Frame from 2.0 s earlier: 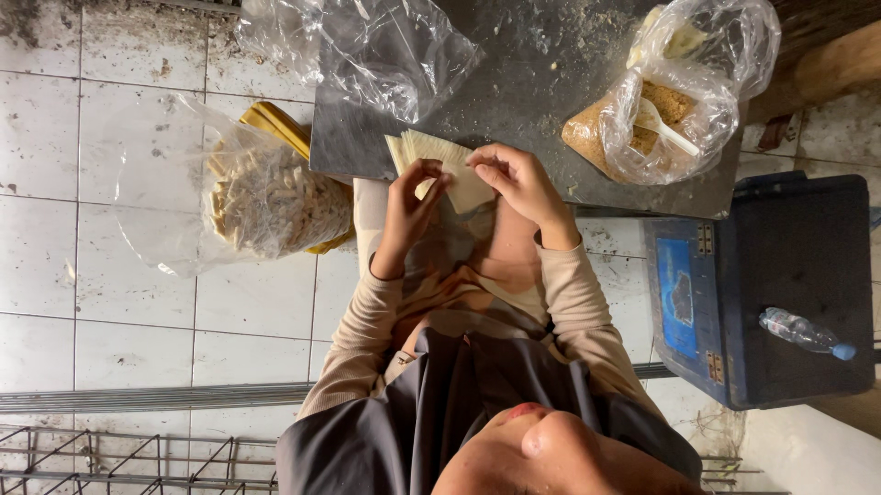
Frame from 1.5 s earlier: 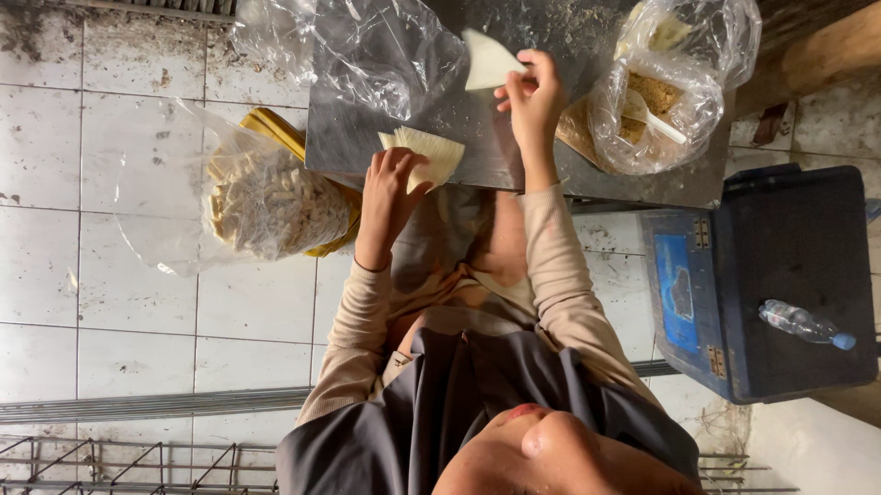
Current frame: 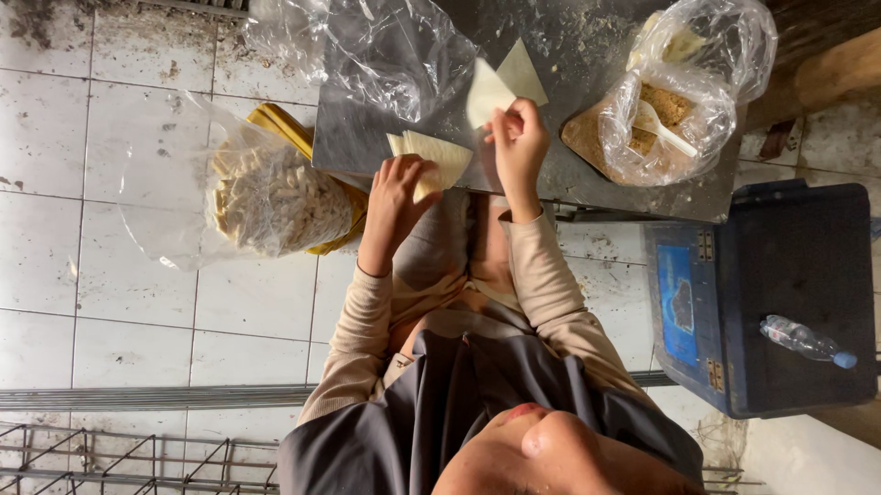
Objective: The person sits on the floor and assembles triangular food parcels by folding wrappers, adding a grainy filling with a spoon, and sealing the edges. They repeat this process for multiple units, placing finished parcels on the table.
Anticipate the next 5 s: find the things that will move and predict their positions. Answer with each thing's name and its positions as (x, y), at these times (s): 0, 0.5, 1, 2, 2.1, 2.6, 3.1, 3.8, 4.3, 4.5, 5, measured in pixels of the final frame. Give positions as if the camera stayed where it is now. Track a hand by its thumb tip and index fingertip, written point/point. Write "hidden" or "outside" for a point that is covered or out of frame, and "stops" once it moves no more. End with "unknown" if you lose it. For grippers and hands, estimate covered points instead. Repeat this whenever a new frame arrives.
triangular pastry wrapper: (487, 94) (510, 106) stops
triangular pastry wrapper: hidden hidden hidden hidden hidden hidden hidden (499, 130) (500, 154) (505, 149) (501, 164)
left hand: (436, 194)/(429, 161) (434, 199)/(429, 182) (428, 194)/(424, 181) (430, 202)/(424, 170) (428, 202)/(424, 173) (423, 192)/(422, 186) (425, 196)/(422, 187) (435, 202)/(427, 166) (465, 189)/(467, 173) (472, 173)/(479, 167) (462, 170)/(468, 165)
right hand: (493, 112)/(499, 110) (517, 131)/(543, 97) (493, 127)/(501, 129) (517, 141)/(519, 139) (513, 149)/(515, 152) (530, 158)/(538, 153) (437, 191)/(436, 181) (515, 153)/(522, 146) (520, 171)/(525, 171) (528, 170)/(531, 171) (541, 187)/(550, 190)

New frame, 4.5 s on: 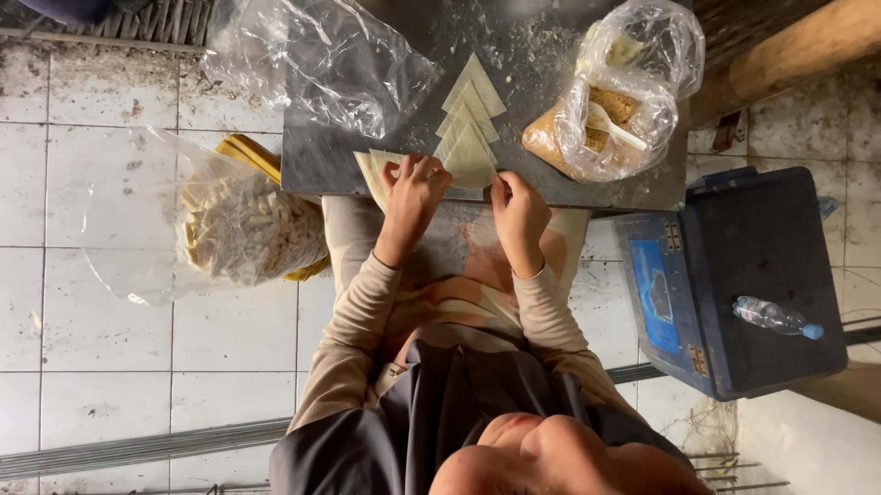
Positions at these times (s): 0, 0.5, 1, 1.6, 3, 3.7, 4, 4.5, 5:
left hand: (442, 185)/(448, 179) (432, 183)/(437, 178) (426, 205)/(430, 196) (440, 236)/(448, 226) (446, 165)/(432, 124) (453, 176)/(441, 134) (456, 182)/(441, 138) (455, 185)/(439, 144) (453, 188)/(438, 148)
right hand: (496, 178)/(499, 179) (510, 193)/(519, 195) (641, 100)/(638, 92) (612, 69)/(619, 73) (522, 147)/(489, 142) (497, 166)/(460, 152) (492, 176)/(454, 157) (508, 154)/(477, 117) (496, 151)/(462, 117)

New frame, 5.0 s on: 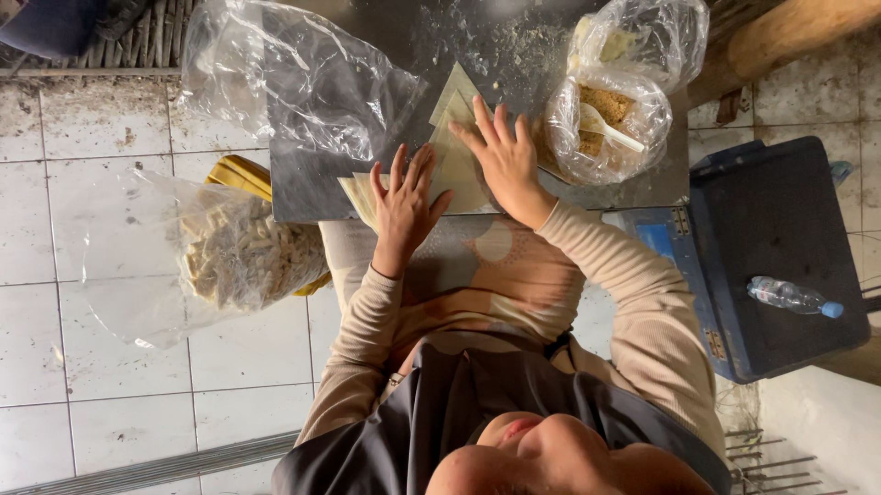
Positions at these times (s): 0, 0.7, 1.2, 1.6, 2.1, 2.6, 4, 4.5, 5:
left hand: (450, 192)/(430, 153) (443, 164)/(431, 130) (427, 138)/(439, 111) (428, 132)/(440, 103) (440, 127)/(444, 96) (443, 128)/(445, 99) (450, 133)/(452, 107) (452, 139)/(452, 112) (456, 146)/(454, 115)
right hand: (490, 149)/(453, 118) (502, 133)/(470, 99) (561, 66)/(560, 39) (624, 38)/(612, 32) (611, 40)/(628, 31) (608, 31)/(616, 27) (489, 57)/(499, 2) (464, 77)/outside (529, 36)/(540, 4)

